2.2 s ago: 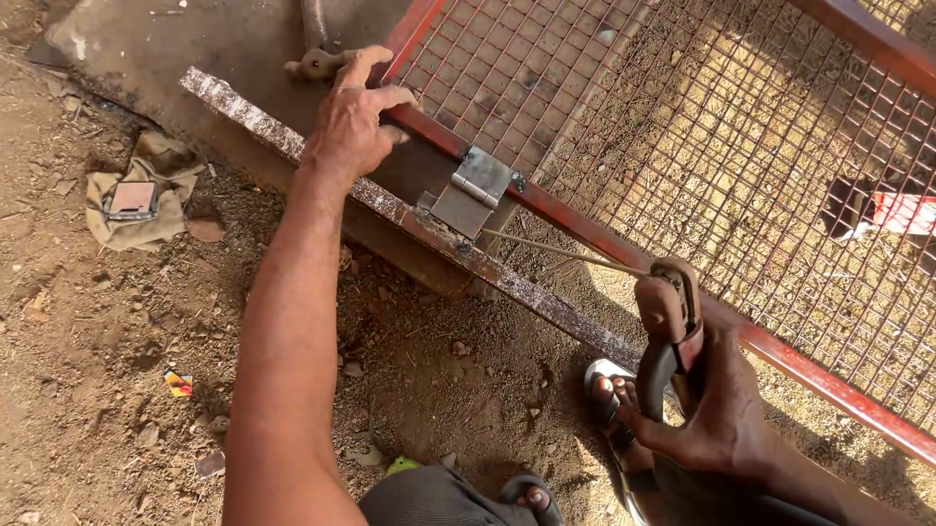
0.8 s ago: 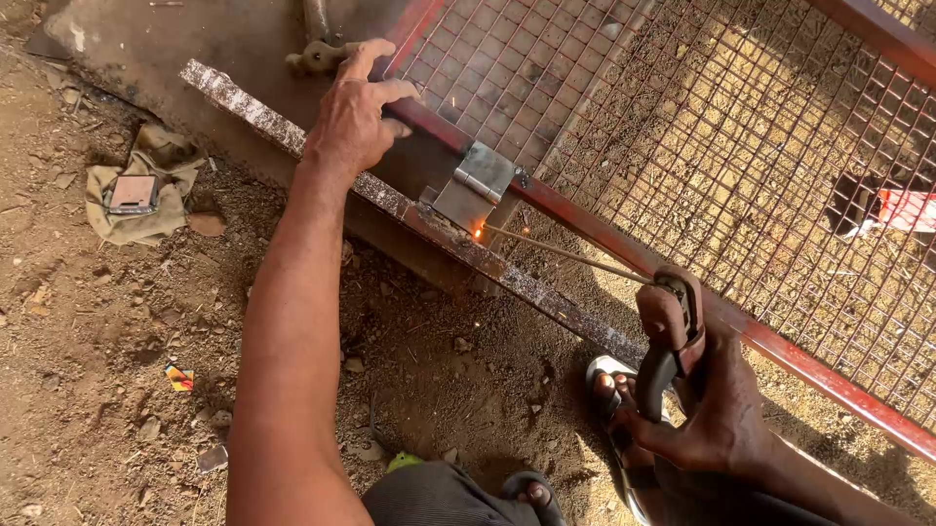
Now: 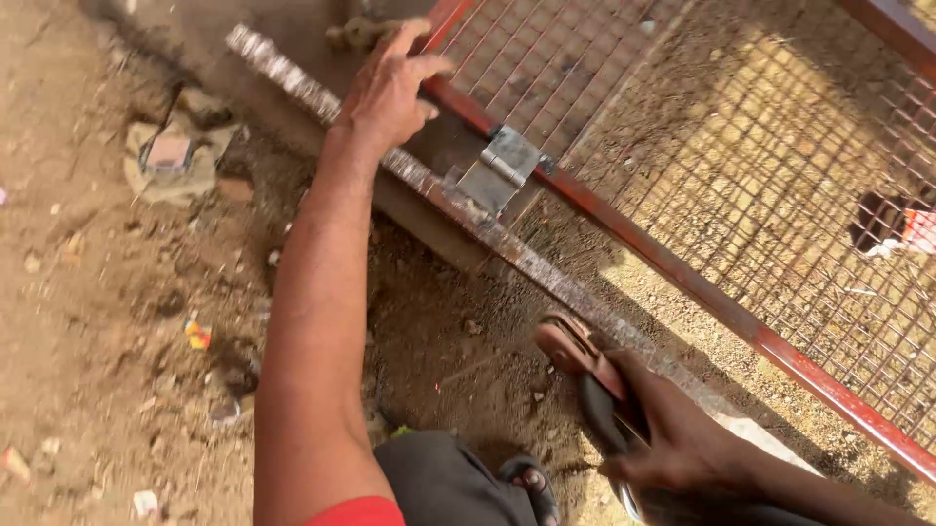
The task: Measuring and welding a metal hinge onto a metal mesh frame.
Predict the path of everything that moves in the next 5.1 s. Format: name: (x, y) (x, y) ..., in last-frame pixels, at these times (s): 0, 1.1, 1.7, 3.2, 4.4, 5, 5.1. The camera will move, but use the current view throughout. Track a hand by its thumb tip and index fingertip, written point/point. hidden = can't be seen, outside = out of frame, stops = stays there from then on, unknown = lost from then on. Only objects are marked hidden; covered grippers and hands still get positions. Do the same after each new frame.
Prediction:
welding electrode holder: (588, 368) (509, 328) (635, 469) (635, 469) (562, 362) outside hidden
green tape measure: (401, 432) (401, 432) (565, 407) (289, 323) (396, 499) stops
left hand: (434, 111)/(448, 68) (399, 432)/(395, 392) (583, 426)/(555, 369) (306, 318)/(289, 314) (391, 430)/(381, 421) (693, 431)/(675, 395) (746, 370)/(719, 354)
right hand: (609, 461)/(594, 354) (535, 421)/(516, 367) (583, 391)/(569, 378) (614, 355)/(598, 308) (562, 372)/(565, 355) outside unknown

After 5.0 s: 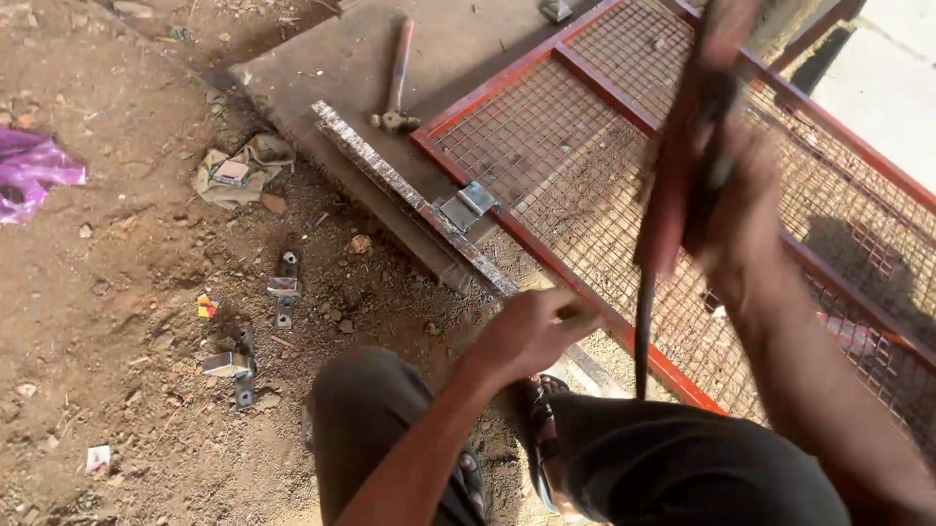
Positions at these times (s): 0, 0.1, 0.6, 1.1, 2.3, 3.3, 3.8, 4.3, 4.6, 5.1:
welding electrode holder: (695, 131) (695, 92) (586, 139) (575, 130) (555, 135) (557, 134) (552, 136) (551, 137) (555, 128) (554, 135)
left hand: (593, 323)/(585, 324) (621, 291)/(612, 311) (610, 318)/(600, 286) (593, 350)/(583, 352) (598, 359)/(593, 360) (598, 367)/(612, 361) (609, 366)/(606, 369) (601, 358)/(597, 358) (598, 365)/(606, 355) (608, 360)/(597, 361)
right hand: (751, 117)/(680, 133) (757, 27)/(693, 53) (587, 180)/(608, 149) (587, 191)/(612, 148) (568, 201)/(588, 150) stops

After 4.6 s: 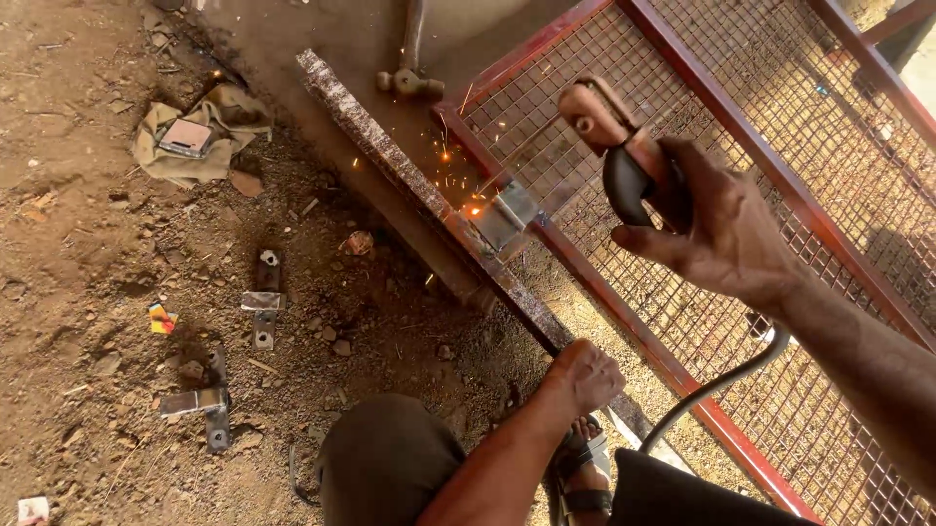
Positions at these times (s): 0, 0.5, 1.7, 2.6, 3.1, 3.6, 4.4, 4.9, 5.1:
welding electrode holder: (623, 146) (617, 154) (609, 164) (612, 160) (605, 163) (617, 151) (604, 167) (608, 160) (599, 170)
left hand: (589, 381)/(597, 369) (600, 377)/(588, 376) (601, 380)/(586, 378) (598, 380)/(591, 374) (600, 378)/(591, 379) (595, 373)/(579, 377) stops
right hand: (619, 235)/(644, 161) (616, 240)/(639, 167) (611, 249)/(636, 171) (611, 246)/(639, 171) (600, 252)/(628, 171) (615, 243)/(642, 168) (602, 254)/(628, 177) (609, 248)/(635, 173) (600, 254)/(625, 177)

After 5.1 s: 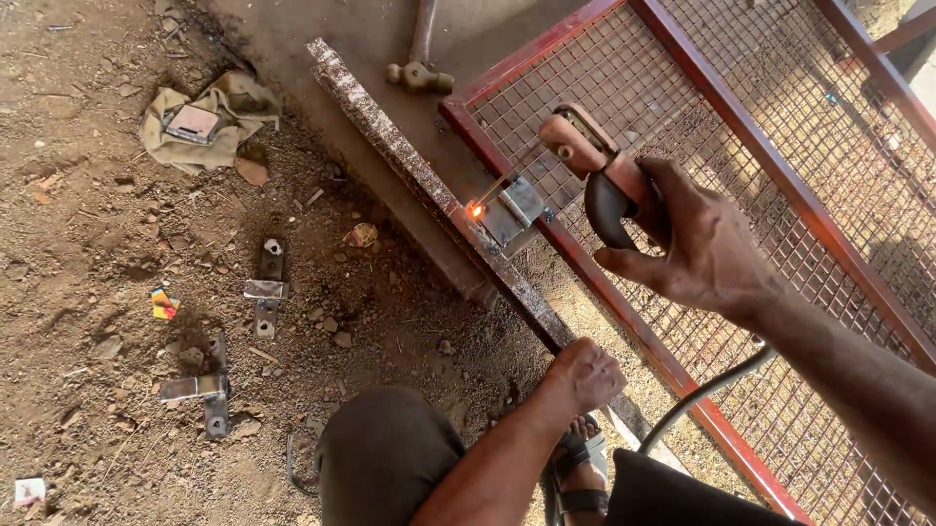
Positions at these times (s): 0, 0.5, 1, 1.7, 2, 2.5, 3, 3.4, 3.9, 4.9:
welding electrode holder: (605, 168) (607, 172) (609, 165) (603, 176) (671, 177) (627, 390) (667, 380) (631, 381) (622, 378) (619, 377)
left hand: (607, 381)/(584, 381) (601, 378)/(592, 381) (604, 379)/(581, 387) (571, 371)/(562, 378) (604, 384)/(580, 395) (626, 396)/(613, 388) (612, 383)/(602, 387) (616, 404)/(617, 391) (593, 365)/(610, 370) (590, 361)/(608, 370)
right hand: (605, 251)/(632, 176) (605, 257)/(633, 177) (609, 248)/(636, 179) (599, 258)/(626, 181) (658, 288)/(689, 190) (633, 428)/(661, 358) (632, 424)/(647, 385) (590, 434)/(626, 389) (582, 429)/(616, 385) (582, 426)/(616, 383)

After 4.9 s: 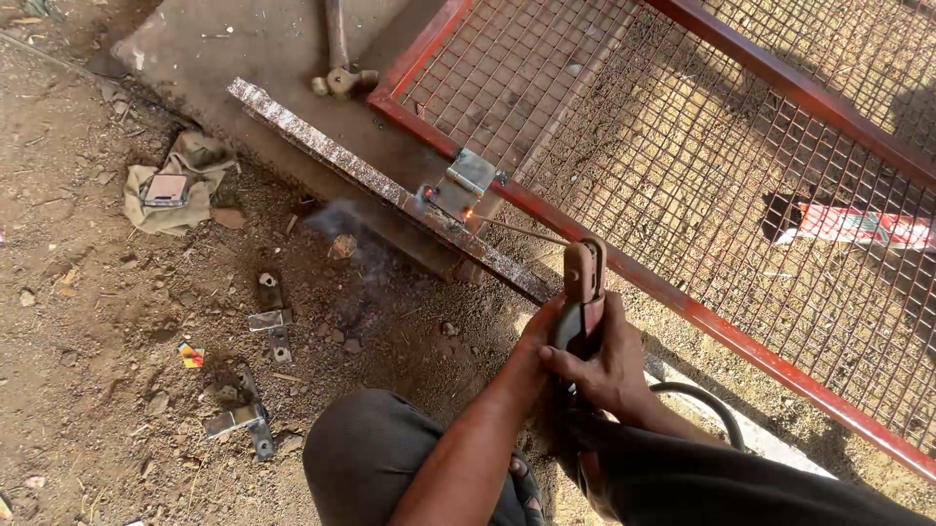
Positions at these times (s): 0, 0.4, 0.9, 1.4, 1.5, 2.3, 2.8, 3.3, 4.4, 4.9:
left hand: (576, 289)/(599, 294) (575, 296)/(599, 298) (562, 304)/(588, 306) (560, 293)/(588, 297) (560, 293)/(588, 297) (573, 304)/(580, 317) (603, 316)/(608, 307) (578, 295)/(591, 299) (576, 289)/(593, 304) (577, 295)/(589, 310)
right hand: (548, 352)/(586, 306) (543, 350)/(580, 304) (547, 351)/(586, 303) (543, 351)/(578, 305) (542, 351)/(576, 304) (586, 292)/(585, 281) (585, 333)/(585, 317) (567, 321)/(575, 306) stops

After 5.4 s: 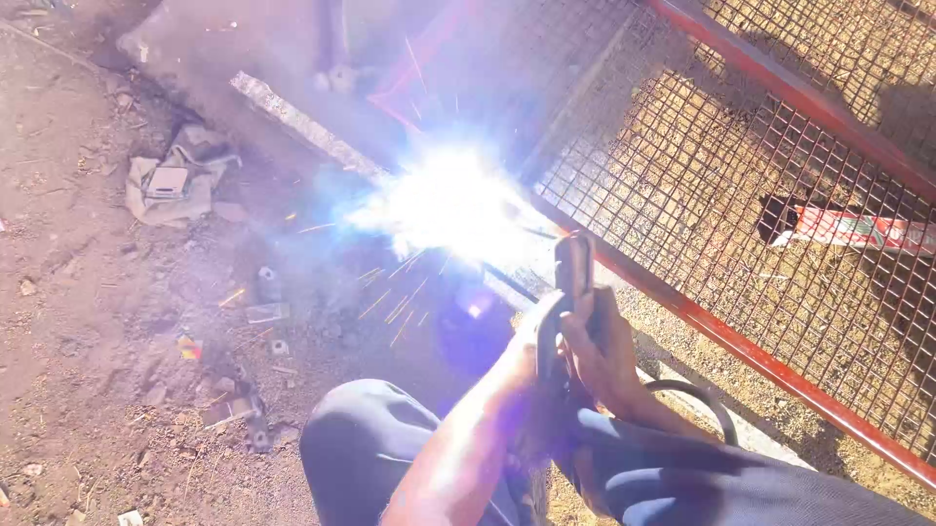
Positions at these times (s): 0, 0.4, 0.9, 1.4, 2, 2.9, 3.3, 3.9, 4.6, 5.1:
welding electrode holder: (573, 292) (571, 296) (565, 294) (527, 308) (473, 306) (478, 318) (485, 322) stops
left hand: (572, 291)/(586, 303) (565, 293)/(582, 297) (562, 288)/(578, 299) (593, 323)/(590, 311) (598, 341)/(598, 314) (598, 356)/(616, 318) (570, 356)/(595, 310) (531, 299)/(570, 288) (535, 291)/(581, 283) (585, 340)/(593, 309)
right hand: (567, 314)/(574, 301) (563, 317)/(572, 307) (558, 314)/(568, 307) (529, 348)/(550, 284) (484, 351)/(494, 287) (492, 358)/(501, 299) (507, 366)/(514, 303) (504, 365)/(516, 298) (501, 362)/(514, 298) (509, 365)/(520, 299)

